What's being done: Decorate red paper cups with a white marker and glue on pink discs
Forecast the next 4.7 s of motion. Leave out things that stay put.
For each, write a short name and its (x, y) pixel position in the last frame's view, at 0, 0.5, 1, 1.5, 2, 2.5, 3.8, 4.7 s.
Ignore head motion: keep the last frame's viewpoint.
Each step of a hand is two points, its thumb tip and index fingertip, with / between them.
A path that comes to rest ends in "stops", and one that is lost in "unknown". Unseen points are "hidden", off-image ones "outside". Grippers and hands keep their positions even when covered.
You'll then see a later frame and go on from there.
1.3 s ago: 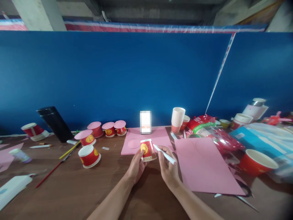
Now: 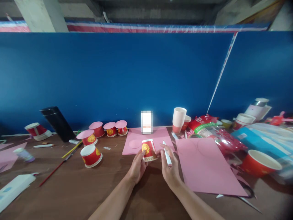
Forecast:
red paper cup with gold emblem: (149, 150) (148, 149) (147, 148) (147, 148) (146, 148) (146, 147) (146, 144) (146, 144)
white marker: (167, 155) (164, 154) (165, 151) (161, 153) (161, 154) stops
left hand: (145, 150)/(150, 147) (144, 149)/(149, 148) (143, 148)/(147, 147) (142, 148)/(148, 147) (142, 148)/(147, 146) (142, 149)/(145, 146) (139, 147)/(143, 145) (141, 149)/(146, 145)
right hand: (162, 151)/(160, 146) (159, 153)/(159, 144) (161, 149)/(160, 144) (157, 151)/(156, 146) (158, 152)/(156, 147) (158, 153)/(156, 147) (158, 153)/(156, 146) (156, 157)/(154, 149)

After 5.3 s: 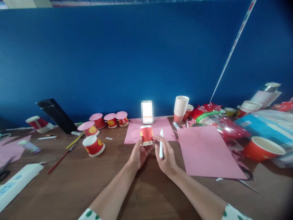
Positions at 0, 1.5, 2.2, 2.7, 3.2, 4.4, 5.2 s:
red paper cup with gold emblem: (146, 136) (148, 139) (149, 139) stops
white marker: (162, 145) (162, 151) (161, 151) (161, 150) (161, 149) (170, 141) (170, 142)
right hand: (158, 145)/(154, 138) (158, 150)/(154, 148) (158, 150)/(154, 148) (157, 150)/(153, 148) (158, 149)/(154, 147) (166, 140)/(163, 140) (166, 141)/(162, 140)

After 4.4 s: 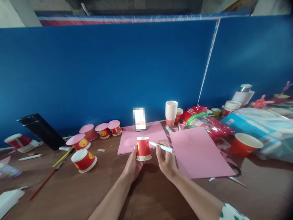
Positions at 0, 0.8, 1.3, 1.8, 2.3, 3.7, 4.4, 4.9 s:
white marker: (162, 147) (161, 147) (161, 147) (161, 147) (161, 148) (155, 154) stops
right hand: (158, 146)/(155, 147) (157, 147)/(154, 147) (157, 147)/(154, 147) (157, 147)/(153, 147) (157, 147)/(154, 147) (152, 154)/(148, 152) stops

